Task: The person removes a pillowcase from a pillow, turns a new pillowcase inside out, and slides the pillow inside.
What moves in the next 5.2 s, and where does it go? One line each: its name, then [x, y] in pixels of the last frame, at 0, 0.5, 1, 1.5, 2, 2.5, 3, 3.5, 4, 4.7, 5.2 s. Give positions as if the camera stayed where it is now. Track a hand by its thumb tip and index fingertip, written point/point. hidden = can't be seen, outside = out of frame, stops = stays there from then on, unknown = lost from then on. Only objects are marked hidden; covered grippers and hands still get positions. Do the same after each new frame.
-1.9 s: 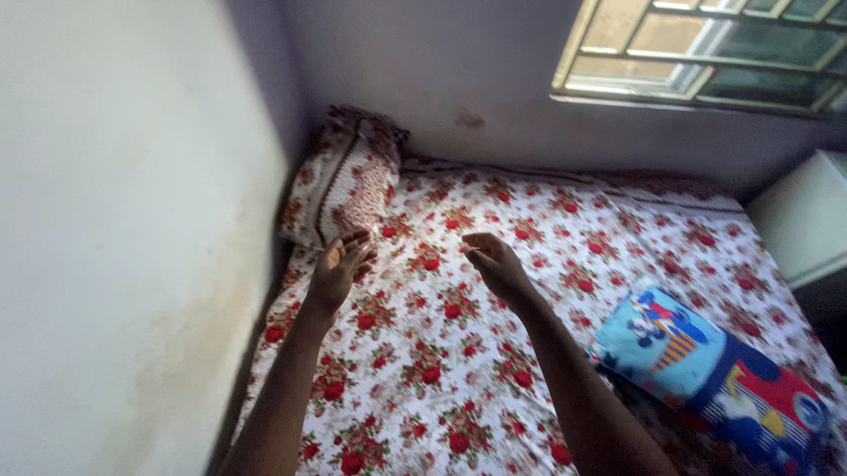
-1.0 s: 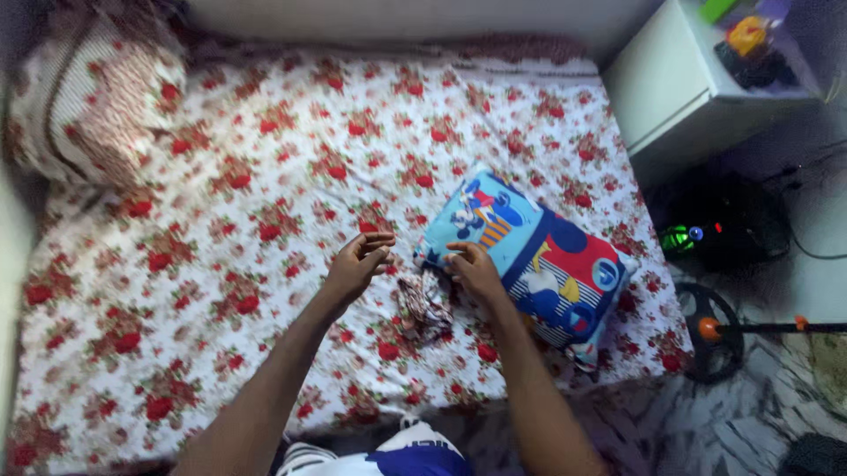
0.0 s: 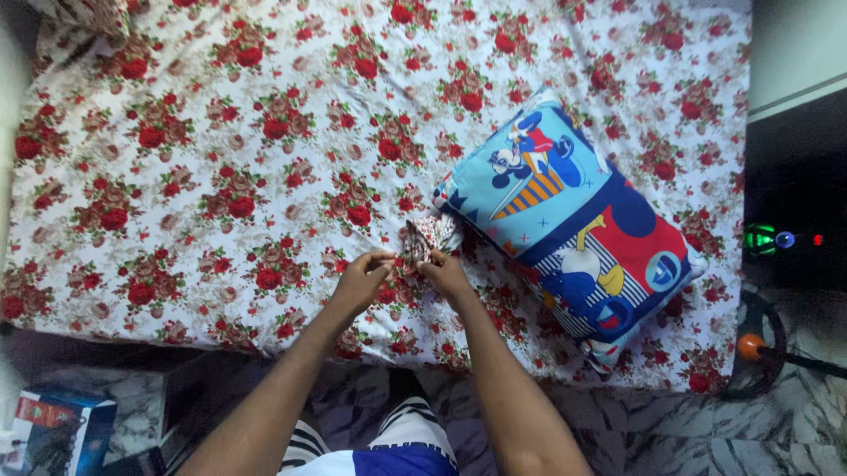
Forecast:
red floral pillowcase: [423, 246] [261, 265] [83, 302] [7, 411] outside outside [36, 290] [151, 269] [134, 246] [151, 263] [133, 265]
left hand: [390, 265]/[395, 258] [230, 294]/[254, 296] [13, 399]/[35, 380] outside outside outside outside outside outside outside/[38, 317] outside
right hand: [418, 264]/[422, 254] [235, 331]/[231, 320] outside outside outside outside [84, 235]/[104, 239] [147, 245]/[168, 253] [169, 237]/[170, 239] [36, 292]/[37, 283] [59, 272]/[57, 291]

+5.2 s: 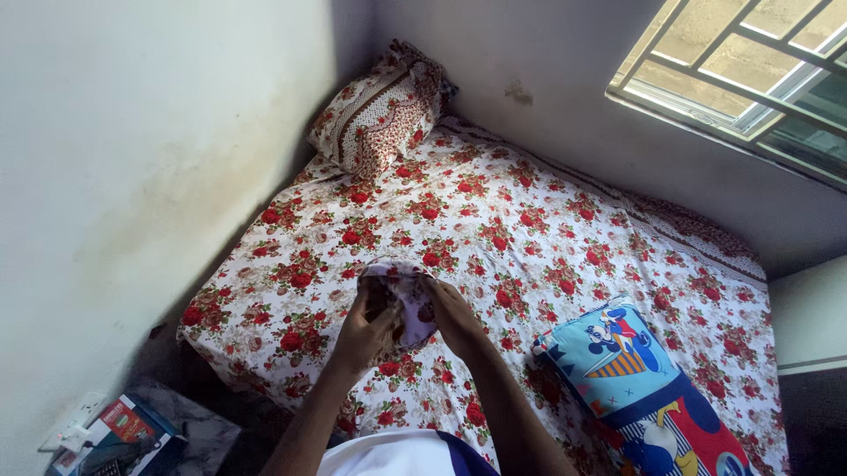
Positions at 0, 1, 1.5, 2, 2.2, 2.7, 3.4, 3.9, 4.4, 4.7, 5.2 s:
red floral pillowcase: [401, 301] [394, 299] [402, 298] [428, 297] [410, 303] [398, 297] [410, 279] [409, 288] [376, 298] [376, 314] [383, 314]
left hand: [396, 306]/[381, 276] [382, 307]/[360, 265] [346, 294]/[344, 277] [379, 319]/[380, 300] [335, 301]/[343, 297] [260, 276]/[269, 278] [299, 261]/[304, 256] [298, 257]/[310, 249] [353, 274]/[371, 267] [370, 282]/[383, 272] [351, 293]/[377, 295]
right hand: [429, 281]/[412, 291] [438, 272]/[418, 286] [474, 268]/[458, 270] [479, 263]/[456, 264] [505, 260]/[487, 261] [554, 271]/[540, 271] [554, 281]/[549, 275] [552, 274]/[538, 268] [412, 307]/[401, 300] [402, 305]/[394, 294] [408, 295]/[397, 279]

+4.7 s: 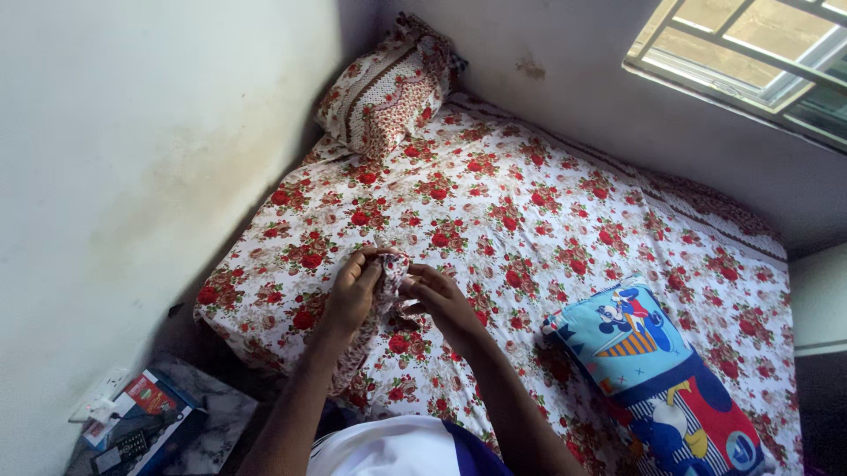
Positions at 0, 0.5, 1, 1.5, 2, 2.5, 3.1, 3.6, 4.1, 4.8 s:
red floral pillowcase: [384, 294] [393, 294] [376, 312] [379, 327] [411, 308] [401, 327] [423, 278] [444, 253] [424, 313] [445, 318]
left hand: [377, 261]/[391, 252] [359, 272]/[385, 275] [360, 288]/[366, 273] [373, 287]/[375, 285] [411, 297]/[396, 267] [374, 271]/[388, 272] [352, 242]/[368, 222] [336, 234]/[344, 218] [358, 325]/[356, 320] [395, 298]/[402, 292]
right hand: [410, 284]/[401, 273] [416, 274]/[405, 259] [392, 304]/[384, 305] [409, 291]/[409, 297] [427, 272]/[426, 275] [411, 315]/[413, 305] [525, 239]/[532, 236] [562, 257]/[562, 256] [505, 310]/[500, 319] [542, 308]/[535, 309]

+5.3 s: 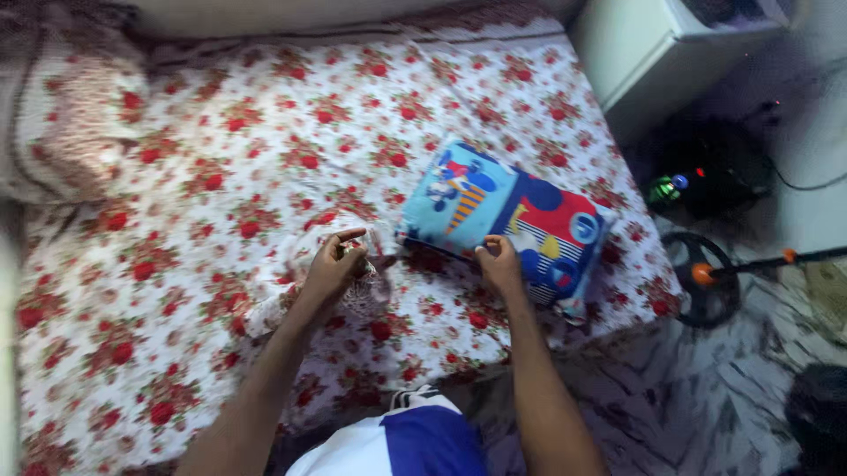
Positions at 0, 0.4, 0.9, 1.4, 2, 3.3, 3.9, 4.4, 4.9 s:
red floral pillowcase: [331, 275] [363, 253] [363, 253] [342, 264] [268, 304] [352, 174] [387, 193] [385, 222] [385, 216]
blue Mickey Mouse pillow: [508, 222] [518, 201] [521, 189] [471, 213] [387, 294] stops
left hand: [362, 247]/[363, 233] [480, 230]/[476, 220] [481, 234]/[476, 227] [330, 230]/[328, 217] [207, 326]/[206, 301] [238, 112]/[219, 57] [305, 208]/[300, 200] [330, 246]/[327, 240] [324, 248]/[327, 243]
right hand: [480, 248]/[488, 240] [512, 247]/[533, 222] [513, 235]/[520, 221] [466, 209]/[470, 206] [309, 310]/[320, 298] [448, 116]/[451, 104] [477, 171]/[472, 170] [462, 215]/[457, 215] [469, 209]/[466, 200]

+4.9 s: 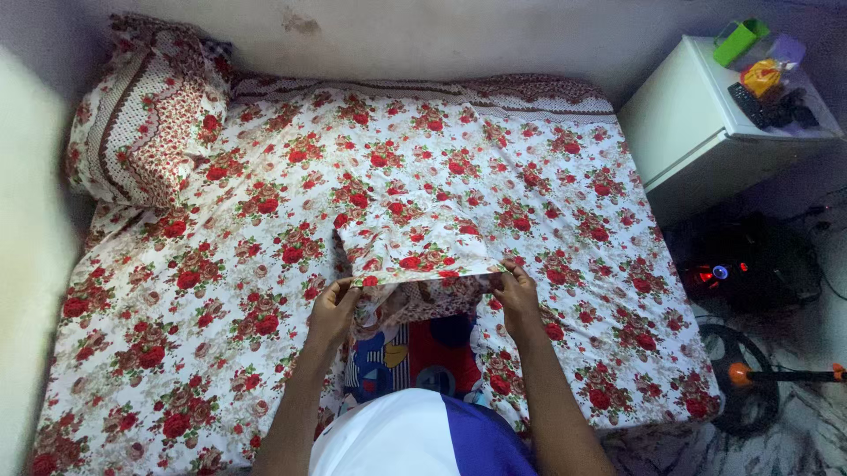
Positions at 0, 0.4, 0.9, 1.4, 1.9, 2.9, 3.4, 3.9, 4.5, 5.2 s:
red floral pillowcase: [417, 264] [415, 268] [412, 289] [417, 287] [407, 287] [414, 293] [407, 293] [415, 296] [403, 298] [416, 303]
left hand: [356, 290]/[360, 285] [350, 283]/[352, 279] [345, 280]/[346, 275] [347, 302]/[338, 293] [332, 284]/[342, 278] [332, 283]/[344, 283] [350, 299]/[330, 266] [335, 287]/[332, 276] [324, 289]/[315, 280] [357, 304]/[330, 285]
right hand: [501, 273]/[499, 263] [504, 273]/[502, 262] [499, 272]/[486, 275] [503, 262]/[484, 263] [476, 271]/[470, 268] [495, 265]/[477, 264] [457, 299]/[466, 274] [489, 268]/[479, 265] [460, 310]/[460, 287] [487, 271]/[471, 274]

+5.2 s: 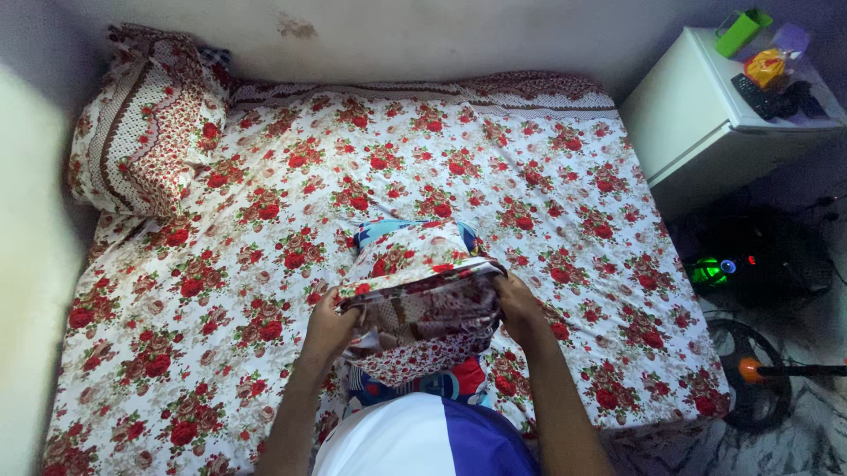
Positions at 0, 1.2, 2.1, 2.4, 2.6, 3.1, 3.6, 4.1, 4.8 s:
red floral pillowcase: [420, 304] [445, 263] [426, 294] [425, 305] [426, 300] [423, 304] stops
left hand: [360, 306]/[334, 287] [382, 256]/[372, 237] [357, 298]/[352, 288] [357, 280]/[364, 279] [356, 268]/[364, 264] [369, 307]/[357, 274] [349, 288]/[347, 272] [361, 272]/[348, 264] [347, 278]/[344, 264]
right hand: [490, 270]/[474, 274] [525, 270]/[518, 261] [494, 292]/[489, 278] [494, 292]/[477, 283] [484, 317]/[476, 304] [503, 294]/[487, 286] [505, 290]/[488, 277] [489, 304]/[478, 301] [493, 290]/[480, 278]

